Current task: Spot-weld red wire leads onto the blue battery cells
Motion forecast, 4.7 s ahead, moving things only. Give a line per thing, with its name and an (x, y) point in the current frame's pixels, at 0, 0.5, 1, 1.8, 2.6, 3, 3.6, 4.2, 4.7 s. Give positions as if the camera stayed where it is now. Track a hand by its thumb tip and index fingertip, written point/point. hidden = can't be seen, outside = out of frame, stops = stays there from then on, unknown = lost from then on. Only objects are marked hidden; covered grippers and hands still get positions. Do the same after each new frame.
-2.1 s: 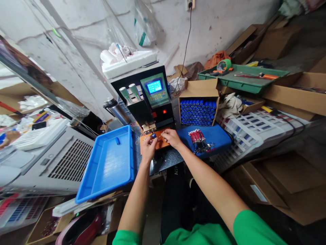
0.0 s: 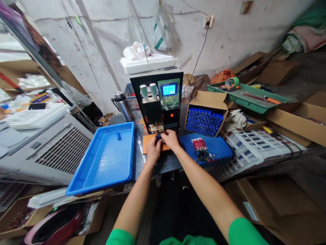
blue battery cell: (158, 137) (159, 137) (161, 139) (203, 120) (213, 110) hidden hidden hidden hidden
red wire lead: (160, 134) (161, 134) (164, 140) hidden hidden hidden hidden hidden hidden
left hand: (161, 139)/(161, 134) (161, 139)/(161, 134) (163, 141)/(162, 138) (174, 150)/(177, 147) stops
right hand: (161, 134)/(161, 136) (161, 133)/(162, 136) (164, 141)/(164, 141) (206, 125)/(205, 119) (213, 112)/(212, 106) (210, 118)/(207, 116) (201, 135)/(204, 136) stops

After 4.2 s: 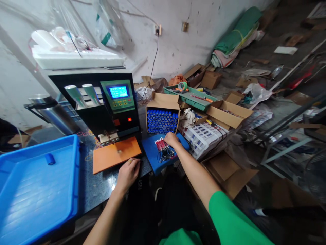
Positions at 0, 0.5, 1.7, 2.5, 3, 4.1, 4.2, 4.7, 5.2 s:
blue battery cell: (52, 159) (52, 159) (52, 159) (52, 159) (52, 159) hidden hidden hidden (85, 156)
blue battery cell: (48, 159) (48, 159) (48, 159) (48, 159) (48, 159) hidden hidden hidden (90, 153)
red wire lead: hidden hidden hidden (141, 148) (126, 161) (122, 161) (122, 161) (122, 160) (122, 156)
left hand: (139, 162)/(141, 160) (139, 163)/(141, 161) (138, 163)/(140, 160) (141, 155)/(141, 151) (126, 159)/(127, 163) (74, 154)/(64, 157) (76, 155)/(63, 156) (64, 163)/(62, 161) (97, 153)/(92, 149)
right hand: (166, 140)/(165, 140) (166, 139)/(167, 140) (163, 129)/(165, 134) (142, 137)/(144, 141) (125, 157)/(127, 158) (123, 159)/(127, 160) (123, 159)/(127, 160) (123, 157)/(126, 160) (126, 154)/(127, 157)

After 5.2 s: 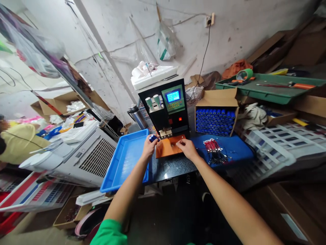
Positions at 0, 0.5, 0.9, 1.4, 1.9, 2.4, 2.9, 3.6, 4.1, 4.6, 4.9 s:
blue battery cell: (152, 139) (156, 140) (155, 145) (169, 140) (170, 140) (168, 140) (167, 140) (168, 140) (168, 140) (170, 141) (171, 140)
red wire lead: (174, 144) (174, 144) (175, 143) (176, 142) (174, 138) (170, 137) (170, 137) (170, 138) (171, 140) (173, 141) (174, 139)
left hand: (158, 138)/(155, 135) (160, 139)/(158, 135) (160, 143)/(160, 143) (172, 142)/(172, 140) (173, 142)/(173, 139) (171, 142)/(172, 139) (171, 142)/(172, 138) (171, 142)/(172, 138) (171, 142)/(172, 140) (173, 143)/(171, 138) (177, 151)/(174, 150)
right hand: (177, 143)/(177, 145) (177, 142)/(177, 145) (177, 142)/(177, 144) (177, 141)/(178, 143) (175, 136)/(175, 138) (170, 136)/(170, 138) (170, 136)/(170, 138) (170, 136)/(170, 139) (173, 140)/(175, 143) stops

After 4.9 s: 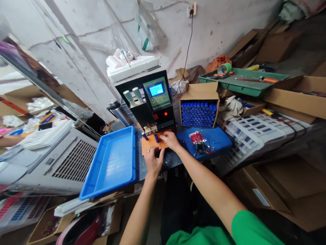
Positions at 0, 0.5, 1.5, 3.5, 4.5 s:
left hand: (163, 149)/(160, 148) (160, 146)/(160, 147) (157, 140)/(155, 137) stops
right hand: (160, 135)/(164, 140) (159, 142)/(161, 144) (163, 134)/(166, 136) (156, 133)/(157, 137) (157, 134)/(157, 136)

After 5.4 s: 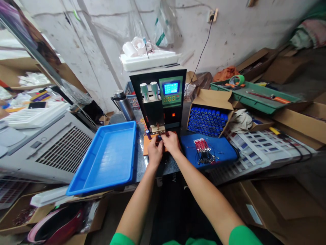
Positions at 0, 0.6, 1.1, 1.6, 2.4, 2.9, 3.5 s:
left hand: (162, 140)/(162, 136) (162, 140)/(162, 136) (162, 140)/(162, 135) (162, 140)/(162, 136) (162, 140)/(162, 136) (163, 139)/(162, 136) (170, 142)/(166, 136)
right hand: (161, 133)/(162, 137) (162, 134)/(162, 137) (161, 133)/(162, 137) (162, 134)/(163, 137) (161, 134)/(163, 137) (162, 132)/(164, 137) (208, 133)/(203, 138)

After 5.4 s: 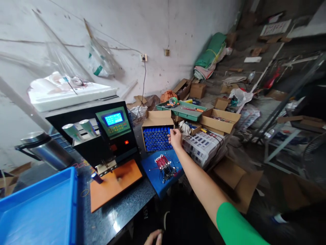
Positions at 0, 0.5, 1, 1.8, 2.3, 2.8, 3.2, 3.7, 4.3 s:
red wire lead: hidden hidden hidden hidden hidden hidden (159, 173) (147, 186) (145, 191)
right hand: (170, 128)/(170, 130) (167, 131)/(168, 128) (168, 131)/(169, 128) (158, 169)/(157, 169) (159, 165)/(159, 167) (159, 165)/(159, 167) (154, 163)/(156, 163) (145, 183)/(147, 181) (143, 189)/(146, 189)

